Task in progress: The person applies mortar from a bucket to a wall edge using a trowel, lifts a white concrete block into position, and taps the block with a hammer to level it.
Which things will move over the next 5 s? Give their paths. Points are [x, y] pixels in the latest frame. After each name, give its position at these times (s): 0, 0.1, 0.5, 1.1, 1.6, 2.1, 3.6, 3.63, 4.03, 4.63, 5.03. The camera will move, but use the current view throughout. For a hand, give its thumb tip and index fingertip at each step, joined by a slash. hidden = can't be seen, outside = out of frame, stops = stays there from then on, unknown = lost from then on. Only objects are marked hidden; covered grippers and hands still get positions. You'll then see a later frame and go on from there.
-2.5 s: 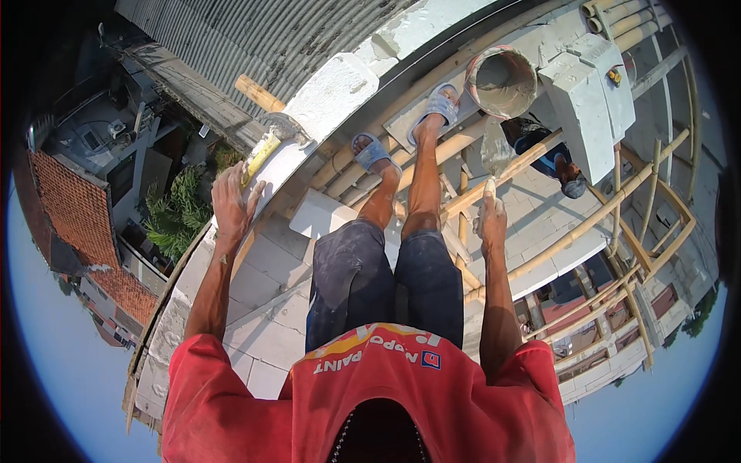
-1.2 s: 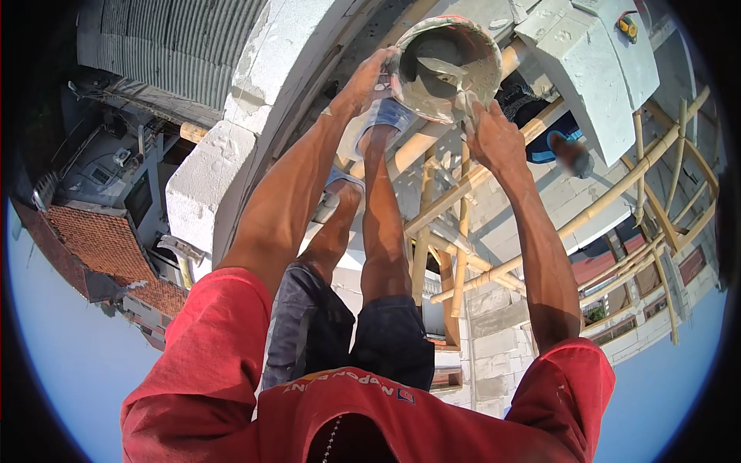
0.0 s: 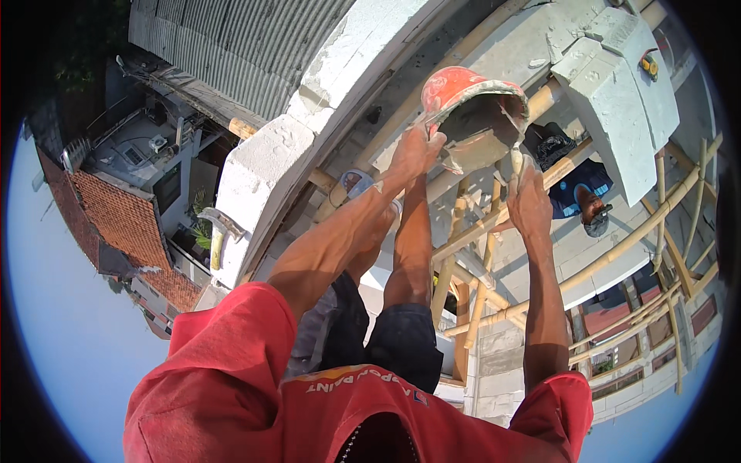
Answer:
orange mortar bucket: [475, 118] [474, 125] [446, 202] [429, 255] [357, 215] [338, 246] [383, 194] [386, 194] [393, 179] [380, 169] [365, 189]
wooden-handled trowel: [515, 139] [514, 146] [430, 211] [441, 231] [440, 153] [380, 109] [436, 193] [440, 190] [397, 201] [430, 192] [371, 145]
left hand: [435, 135]/[427, 121] [440, 153]/[435, 124] [393, 201]/[392, 178] [372, 210]/[369, 214] [325, 230]/[324, 232] [309, 276]/[311, 275] [360, 221]/[361, 221] [363, 219]/[365, 219] [367, 200]/[368, 200] [360, 185]/[362, 184] [356, 206]/[357, 201]
right hand: [507, 181]/[519, 159] [504, 192]/[522, 171] [427, 246]/[445, 226] [432, 302]/[439, 274] [432, 238]/[436, 205] [393, 148]/[399, 130] [448, 255]/[458, 235] [444, 245]/[456, 229] [401, 237]/[414, 227] [447, 254]/[439, 246] [396, 208]/[401, 176]

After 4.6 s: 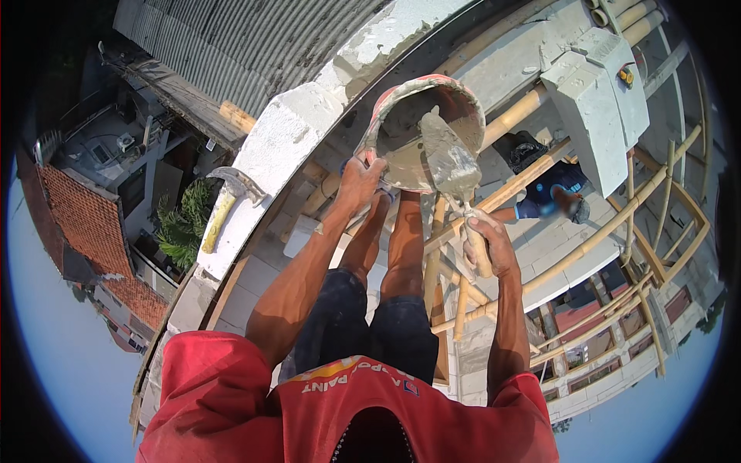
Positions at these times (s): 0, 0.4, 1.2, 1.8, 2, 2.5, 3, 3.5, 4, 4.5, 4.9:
orange mortar bucket: [426, 133] [403, 158] [392, 172] [424, 148] [434, 150] [445, 137] [420, 133] [430, 129] [417, 152] [406, 164] [430, 148]
wooden-handled trowel: [454, 166] [415, 113] [417, 7] [453, 165] [443, 166] [439, 165] [467, 35] outside outside [466, 77] [463, 161]
left hand: [383, 159]/[381, 161] [369, 185]/[366, 183] [363, 201]/[361, 200] [388, 180]/[385, 177] [395, 184]/[390, 164] [398, 166]/[395, 159] [383, 165]/[379, 167] [392, 165]/[389, 165] [380, 193]/[379, 192] [368, 197]/[367, 195] [399, 184]/[395, 182]
right hand: [473, 222]/[461, 217] [436, 171]/[441, 143] [446, 55]/[448, 39] [461, 207]/[469, 198] [437, 204]/[446, 199] [459, 222]/[446, 215] [500, 98]/[496, 77] [519, 30]/[509, 7] [480, 34]/[492, 27] [476, 115]/[482, 100] [468, 211]/[479, 200]

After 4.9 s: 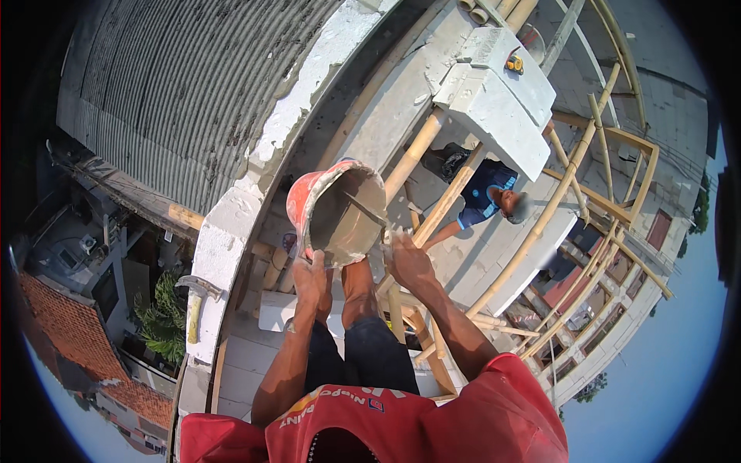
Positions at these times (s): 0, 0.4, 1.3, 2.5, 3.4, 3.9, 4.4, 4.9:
orange mortar bucket: [338, 213] [348, 199] [320, 244] [316, 252] [334, 227] [346, 221] [329, 214] [320, 245]
wooden-handled trowel: [370, 213] [344, 231] [369, 60] [330, 126] [353, 225] [335, 251] [338, 236] [264, 216]
left hand: [320, 252]/[319, 250] [323, 241]/[318, 235] [299, 282]/[299, 281] [298, 291]/[295, 285] [314, 267]/[313, 266] [321, 264]/[320, 259] [308, 253]/[308, 250] [303, 279]/[304, 276]
right hand: [387, 254]/[396, 240] [356, 267]/[363, 261] [357, 106]/[365, 94] [342, 165]/[337, 164] [370, 256]/[379, 249] [344, 280]/[351, 279] [370, 279]/[359, 268] [298, 260]/[298, 235]

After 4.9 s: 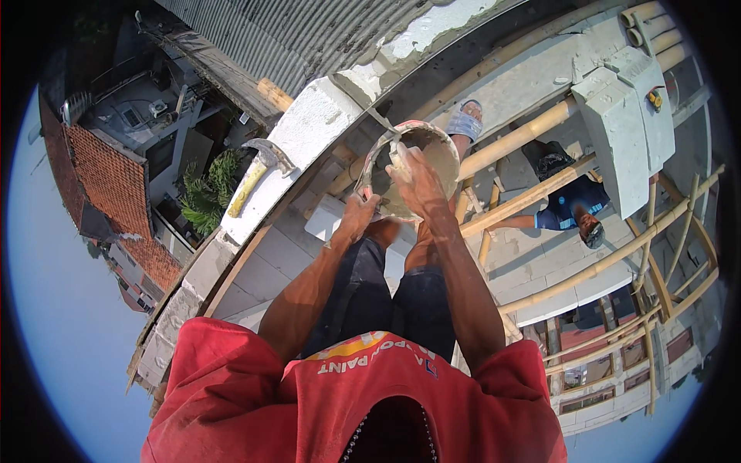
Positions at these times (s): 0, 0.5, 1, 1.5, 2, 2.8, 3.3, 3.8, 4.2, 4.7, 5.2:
orange mortar bucket: [411, 170] [417, 152] [437, 162] [451, 154] [414, 153] [415, 161] [413, 160] [433, 163] [438, 157] [417, 143] [398, 165]
wooden-handled trowel: [373, 111] [433, 168] [443, 165] [431, 169] [424, 116] [374, 139] [431, 167] [451, 160] [418, 173] [423, 134] [377, 133]
left hand: [379, 196]/[379, 194] [383, 179]/[385, 181] [401, 184]/[399, 159] [406, 176]/[405, 166] [380, 174]/[379, 169] [377, 188]/[378, 185] [381, 184]/[382, 179] [391, 182]/[393, 174] [398, 183]/[398, 169] [385, 170]/[385, 164] [369, 193]/[371, 195]
right hand: [391, 171]/[401, 146] [446, 230]/[461, 208] [459, 196]/[468, 194] [451, 208]/[450, 204] [443, 157]/[442, 155] [388, 195]/[398, 172] [446, 214]/[457, 200] [456, 206]/[466, 195] [431, 200]/[439, 198] [440, 187]/[438, 180] [391, 197]/[398, 177]

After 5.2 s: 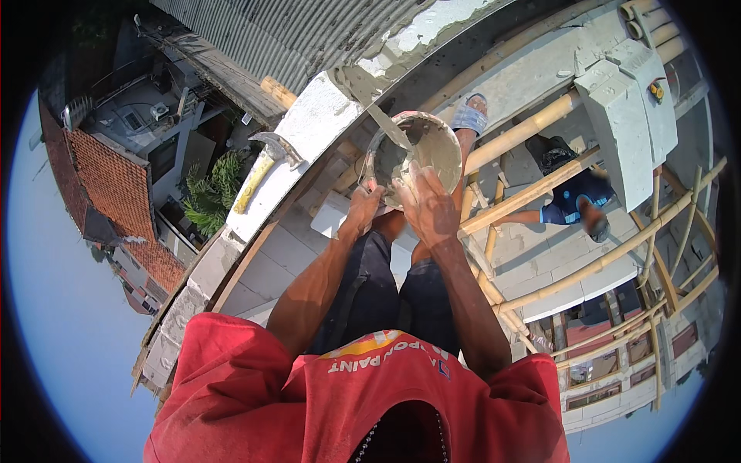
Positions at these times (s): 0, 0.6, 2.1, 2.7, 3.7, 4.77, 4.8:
orange mortar bucket: [413, 160] [468, 146] [572, 64] [616, 36] [624, 30] stops
wooden-handled trowel: [390, 128] [469, 153] [569, 88] [618, 43] stops
yellow tape measure: [655, 91] [655, 91] [655, 91] [655, 91] [665, 77] hidden hidden
left hand: [384, 187]/[385, 190] [426, 174]/[427, 166] [525, 87]/[519, 85] [581, 42]/[577, 38] [585, 30]/[560, 37] [657, 83]/[636, 56] [657, 84]/[637, 55]
right hand: [408, 190]/[415, 170] [473, 198]/[476, 196] [597, 125]/[587, 121] [656, 123]/[661, 128] [663, 70]/[666, 77] [662, 162]/[652, 169] [662, 162]/[651, 168]

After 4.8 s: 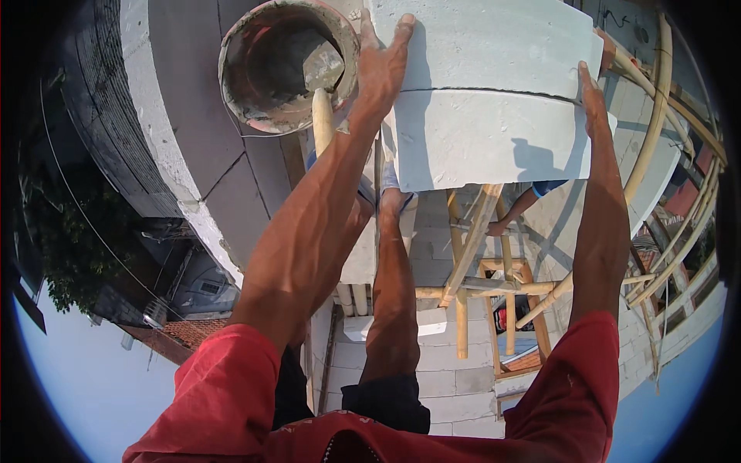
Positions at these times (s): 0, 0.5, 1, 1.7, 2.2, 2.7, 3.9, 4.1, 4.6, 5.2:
white concrete block: [486, 46] [488, 43] [506, 100] [462, 182] [394, 233] [419, 204] [459, 323] hidden [101, 347] [234, 333]
left hand: [417, 23]/[365, 19] [430, 8]/outside [417, 113]/[381, 90] [385, 203]/[380, 204] [379, 191]/[375, 204] [385, 201]/[408, 206] [443, 360]/[454, 277] [483, 390]/[508, 300] [306, 334]/[320, 305] [325, 335]/[335, 306]
right hand: [584, 65]/[582, 76] [596, 50]/[599, 61] [662, 128]/[652, 131] [606, 143]/[608, 158] [390, 123]/[400, 93] [565, 168]/[555, 187] [659, 283]/[663, 170] unknown

